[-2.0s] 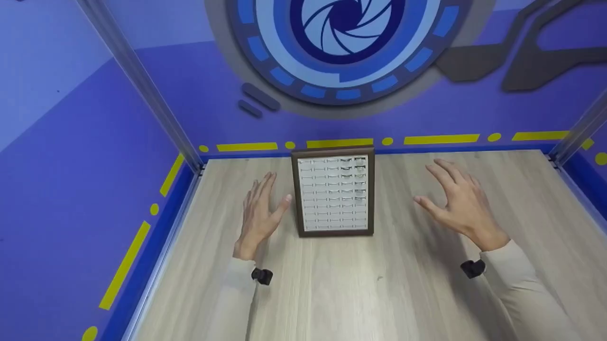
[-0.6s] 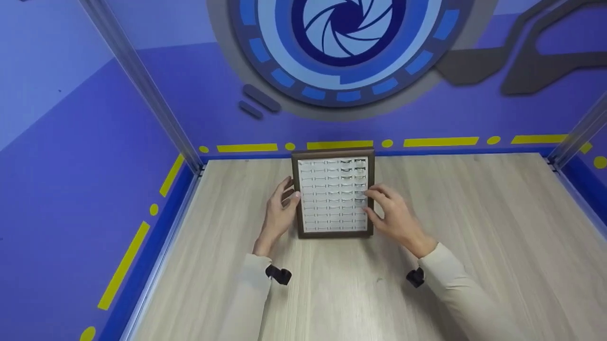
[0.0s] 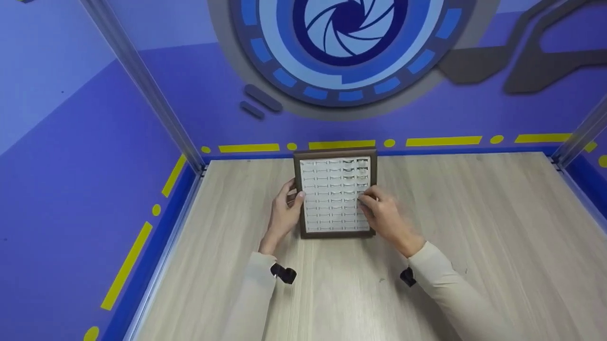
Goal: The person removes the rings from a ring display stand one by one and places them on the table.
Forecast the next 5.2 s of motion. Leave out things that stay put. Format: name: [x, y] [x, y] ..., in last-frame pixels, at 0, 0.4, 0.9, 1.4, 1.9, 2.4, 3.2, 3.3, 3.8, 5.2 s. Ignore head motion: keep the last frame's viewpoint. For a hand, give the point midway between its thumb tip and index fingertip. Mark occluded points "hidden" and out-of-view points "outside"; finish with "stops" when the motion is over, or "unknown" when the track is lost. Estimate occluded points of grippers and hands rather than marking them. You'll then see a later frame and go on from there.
silver ring: [360, 200] [360, 200] [361, 200] [361, 200] [364, 201] [375, 203] [392, 209] [392, 210] [394, 217] [395, 226]
left hand: [304, 188] [304, 189] [304, 190] [305, 190] [304, 190] [305, 190] [304, 195] [304, 198] [305, 207] [305, 211]
right hand: [361, 204] [361, 205] [364, 204] [365, 205] [368, 207] [381, 209] [396, 217] [396, 219] [399, 224] [400, 230]

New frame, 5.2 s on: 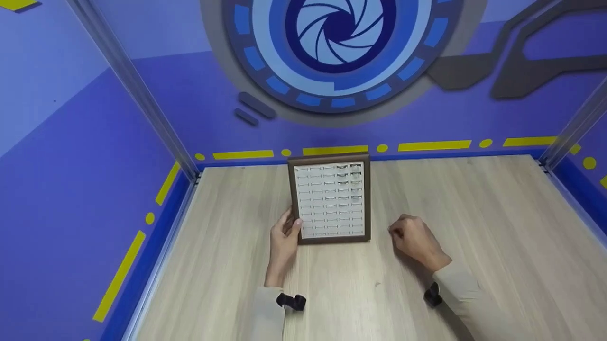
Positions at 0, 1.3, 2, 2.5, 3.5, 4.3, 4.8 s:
silver ring: [357, 198] [357, 198] [355, 197] [356, 197] [367, 203] [391, 211] [398, 215]
right hand: [395, 234] [366, 205] [358, 202] [359, 202] [370, 210] [395, 220] [402, 223]

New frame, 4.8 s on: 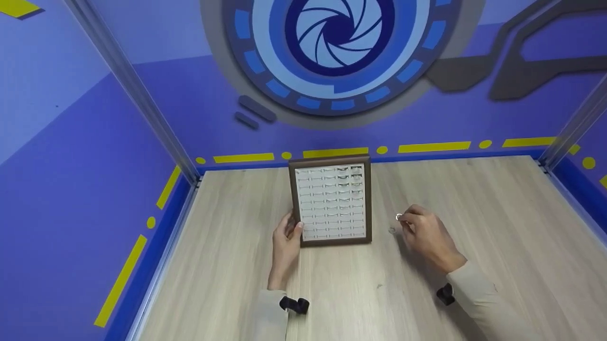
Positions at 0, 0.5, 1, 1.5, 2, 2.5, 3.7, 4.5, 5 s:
silver ring: [399, 217] [401, 222] [401, 226] [400, 229] [402, 230] [403, 229] hidden hidden hidden
right hand: [403, 224] [407, 229] [406, 232] [405, 233] [407, 234] [407, 235] [384, 209] [362, 198] [358, 196]

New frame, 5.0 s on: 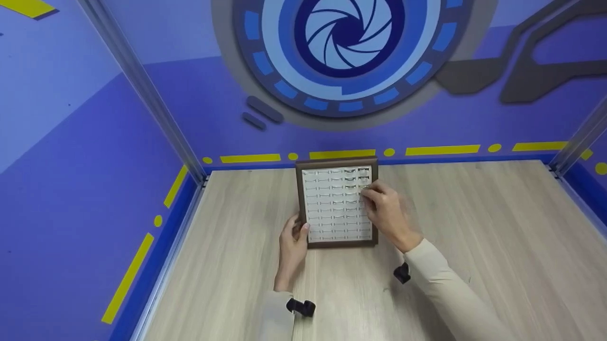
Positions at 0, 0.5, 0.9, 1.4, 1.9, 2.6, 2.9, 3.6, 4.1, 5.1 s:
thin metal ring: [362, 193] [363, 193] [364, 194] [369, 197] [378, 201] [402, 210] [409, 215] [419, 223] [421, 227] [421, 233]
right hand: [365, 198] [368, 199] [369, 200] [374, 203] [383, 208] [406, 217] [413, 220] [423, 229] [425, 232] [424, 238]

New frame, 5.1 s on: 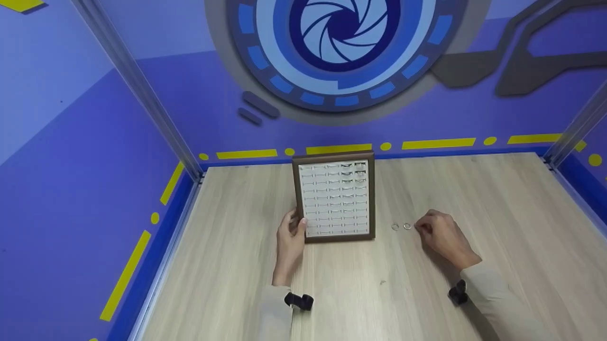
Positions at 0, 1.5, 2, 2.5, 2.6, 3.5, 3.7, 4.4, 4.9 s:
gold ring: [360, 181] [360, 181] [360, 181] [360, 181] [360, 181] [361, 180] [361, 180] [365, 184] [371, 189]
right hand: [420, 231] [412, 209] [392, 195] [374, 188] [372, 187] [365, 185] [366, 186] [369, 190] [376, 196]

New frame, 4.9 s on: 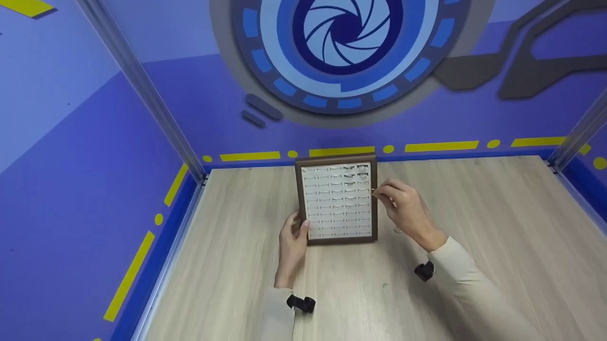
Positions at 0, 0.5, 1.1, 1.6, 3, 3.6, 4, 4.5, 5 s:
gold ring: [374, 191] [386, 200] [392, 214] [396, 223] [400, 239] stops
right hand: [379, 198] [392, 207] [398, 222] [402, 229] [405, 245] [405, 246] [405, 245] [403, 233] [392, 214]

